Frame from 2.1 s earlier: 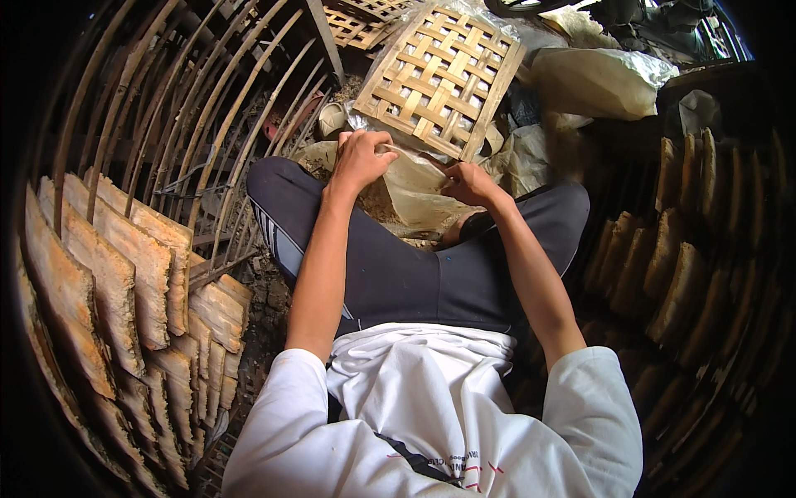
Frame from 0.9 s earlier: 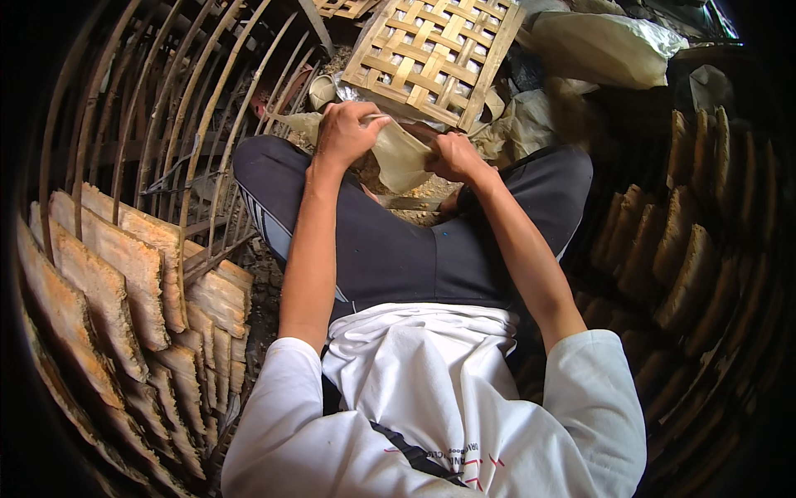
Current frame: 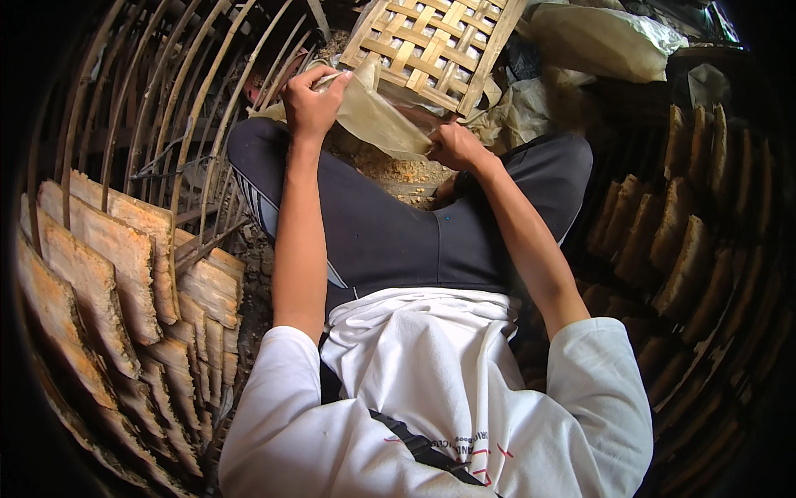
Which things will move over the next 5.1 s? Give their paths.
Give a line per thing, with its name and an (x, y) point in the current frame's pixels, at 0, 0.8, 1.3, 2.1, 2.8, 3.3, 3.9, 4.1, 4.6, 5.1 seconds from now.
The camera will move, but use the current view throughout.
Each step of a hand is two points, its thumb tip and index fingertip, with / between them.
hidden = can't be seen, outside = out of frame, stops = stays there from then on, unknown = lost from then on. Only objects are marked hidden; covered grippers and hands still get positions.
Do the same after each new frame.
translucent yellowish plastic sheet: (377, 120) (372, 109) (354, 117) (355, 112) (349, 106) (352, 106) (358, 105) (363, 100) (410, 142) (416, 133)
left hand: (350, 74)/(337, 76) (357, 84)/(354, 86) (289, 65)/(286, 74) (268, 66)/(270, 76) (262, 68)/(263, 77) (269, 64)/(268, 74) (260, 68)/(259, 78) (280, 66)/(259, 70) (440, 119)/(439, 101) (409, 93)/(410, 90)
right hand: (429, 152)/(431, 146) (415, 141)/(414, 121) (420, 139)/(424, 134) (428, 135)/(427, 132) (424, 131)/(428, 131) (435, 139)/(426, 125) (451, 134)/(453, 130) (448, 125)/(452, 119) (432, 118)/(432, 110) (433, 124)/(434, 116)

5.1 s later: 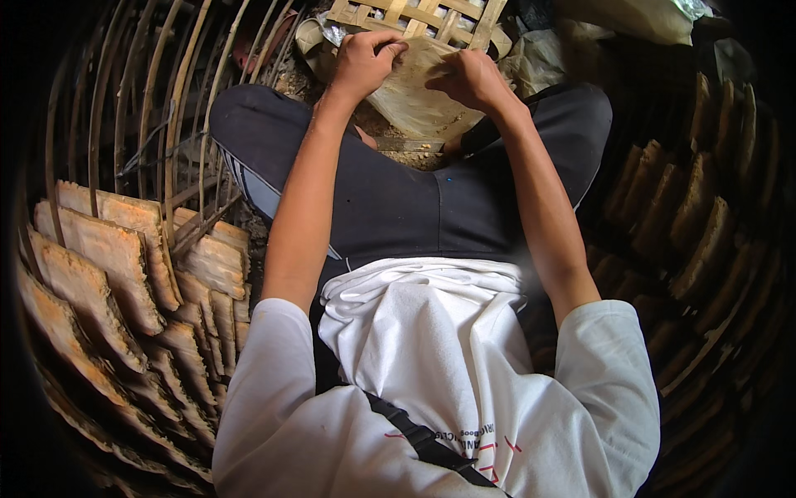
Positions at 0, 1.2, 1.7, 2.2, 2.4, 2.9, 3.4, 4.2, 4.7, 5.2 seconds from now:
translucent yellowish plastic sheet: (414, 87) (410, 78) (402, 77) (389, 73) (383, 63) (423, 91) (402, 80) (397, 81) (397, 78) (395, 72)
left hand: (403, 45)/(404, 41) (365, 30)/(364, 24) (358, 28)/(357, 20) (331, 16)/(328, 10) (316, 21)/(311, 15) (424, 67)/(423, 50) (394, 33)/(391, 27) (390, 27)/(388, 28) (377, 24)/(376, 26) (379, 31)/(376, 33)
right hand: (433, 77)/(434, 68) (441, 79)/(436, 68) (433, 84)/(438, 68) (447, 88)/(442, 76) (450, 84)/(446, 72) (429, 58)/(428, 49) (414, 72)/(420, 63) (395, 65)/(401, 58) (393, 65)/(402, 53) (405, 75)/(408, 62)

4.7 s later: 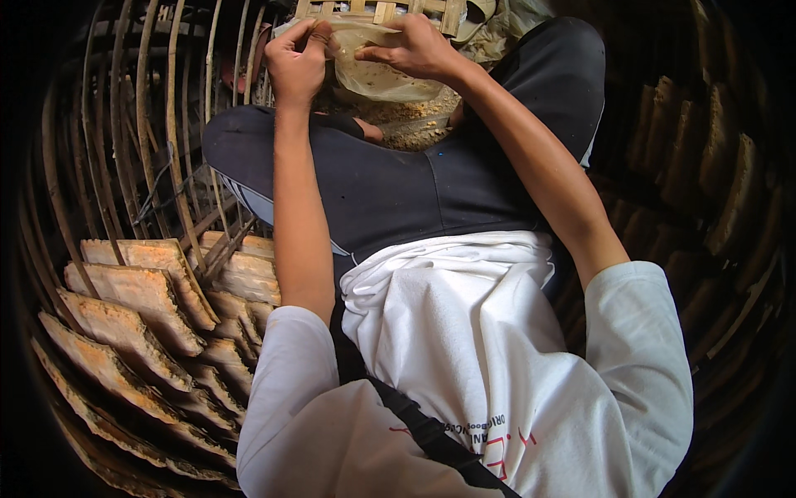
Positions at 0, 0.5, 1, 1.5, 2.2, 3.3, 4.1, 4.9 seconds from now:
left hand: (330, 21)/(332, 23) (336, 27)/(336, 29) (323, 19)/(325, 22) (310, 23)/(304, 23) (300, 22)/(299, 22) (296, 24)/(292, 24) (294, 22)/(293, 22) (317, 37)/(313, 44)
right hand: (363, 55)/(371, 40) (382, 60)/(383, 47) (366, 61)/(365, 49) (365, 65)/(372, 63) (368, 71)/(373, 68) (368, 74)/(374, 71) (370, 68)/(373, 57) (379, 79)/(381, 61)

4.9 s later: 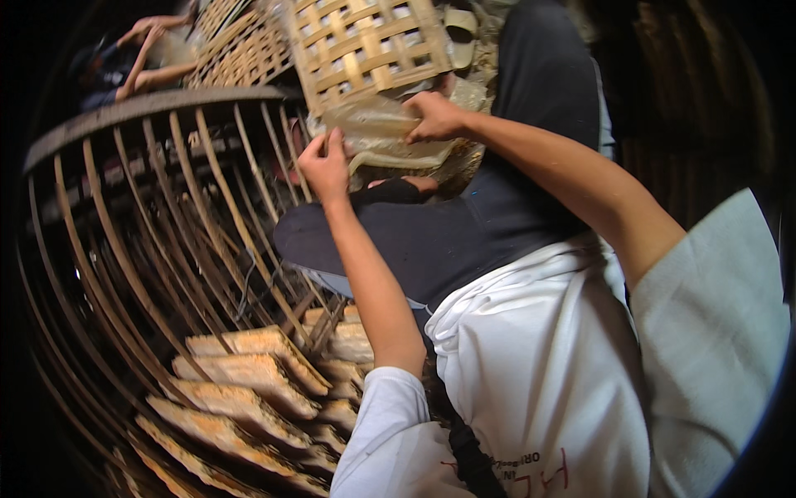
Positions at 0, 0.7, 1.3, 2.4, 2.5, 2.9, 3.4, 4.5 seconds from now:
translucent yellowish plastic sheet: (379, 131) (382, 129) (384, 135) (372, 151) (376, 152) (348, 146) (331, 147) (282, 161)
left hand: (333, 132)/(333, 137) (348, 121)/(348, 125) (335, 114)/(333, 114) (274, 152)/(273, 145) (276, 150)/(276, 143) (249, 160)/(249, 151) (217, 157)/(219, 151) (131, 235)/(131, 208)

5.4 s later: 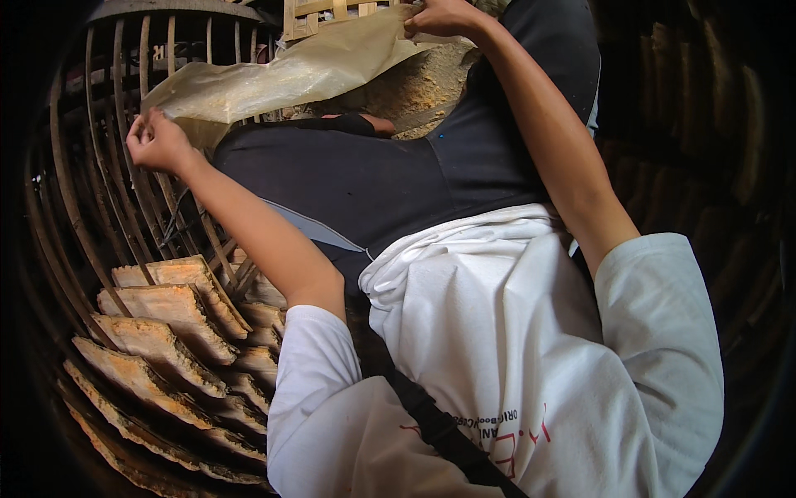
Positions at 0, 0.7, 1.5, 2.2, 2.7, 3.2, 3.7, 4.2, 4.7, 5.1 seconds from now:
translucent yellowish plastic sheet: (292, 75) (352, 60) (362, 72) (372, 67) (374, 76) (356, 66) (377, 69) (377, 67) (370, 56) (347, 51)
left hand: (156, 106)/(144, 113) (351, 30)/(349, 23) (314, 27)/(315, 25) (342, 43)/(322, 18) (328, 56)/(334, 42) (299, 44)/(289, 35) (358, 38)/(360, 28) (342, 35)/(339, 18) (325, 33)/(324, 19) (298, 24)/(298, 22)
right hand: (407, 26)/(400, 13) (374, 44)/(367, 25) (394, 37)/(377, 15) (394, 26)/(392, 15) (409, 42)/(411, 39) (400, 24)/(392, 15) (380, 46)/(384, 37) (398, 36)/(402, 31) (395, 33)/(397, 16) (370, 27)/outside

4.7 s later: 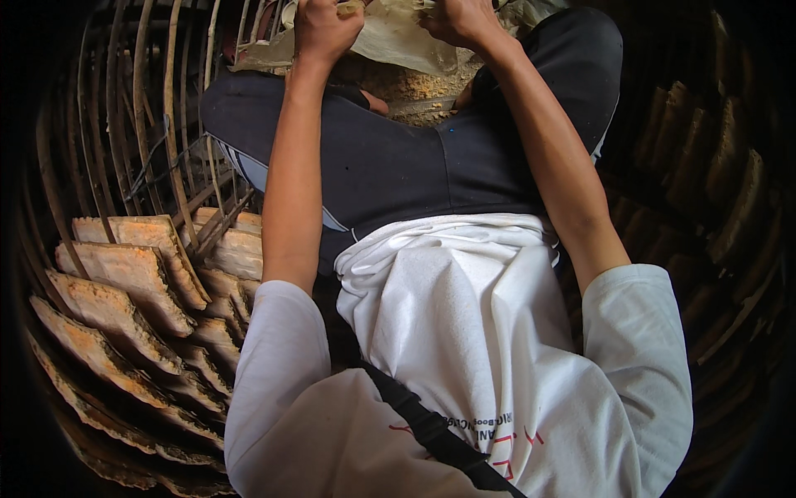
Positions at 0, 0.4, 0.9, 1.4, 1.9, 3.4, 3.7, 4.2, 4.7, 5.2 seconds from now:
translucent yellowish plastic sheet: (392, 32) (372, 22) outside outside outside outside outside outside outside outside
left hand: outside outside outside (286, 5)/outside (303, 14)/(286, 14) outside outside outside (341, 24)/(323, 2) (327, 253)/(312, 248)
right hand: (422, 16)/outside (405, 4)/outside (405, 33)/(411, 11) outside outside outside outside outside (445, 16)/(436, 17) (439, 48)/(433, 40)

